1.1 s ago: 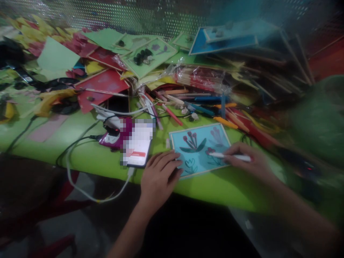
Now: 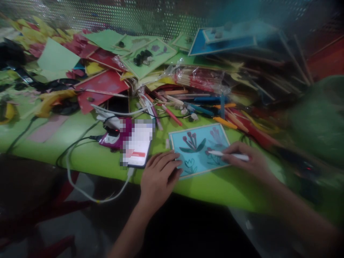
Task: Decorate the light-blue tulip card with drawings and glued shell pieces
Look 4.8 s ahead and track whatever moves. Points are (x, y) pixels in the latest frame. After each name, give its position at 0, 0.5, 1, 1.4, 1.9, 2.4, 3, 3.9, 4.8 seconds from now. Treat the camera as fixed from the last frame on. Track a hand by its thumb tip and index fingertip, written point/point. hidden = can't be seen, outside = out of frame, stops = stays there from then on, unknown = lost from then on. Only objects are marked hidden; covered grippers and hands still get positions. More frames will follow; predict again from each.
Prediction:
white marker pen: (228, 155) (230, 155) (229, 154) (227, 156) (228, 157) (227, 155) (230, 156) (235, 154) (232, 155)
right hand: (222, 155)/(223, 156) (223, 155)/(227, 157) (222, 154)/(224, 156) (221, 157)/(223, 158) (221, 157)/(225, 159) (221, 155)/(223, 157) (223, 156)/(227, 159) (228, 152)/(231, 154) (225, 155)/(229, 158)

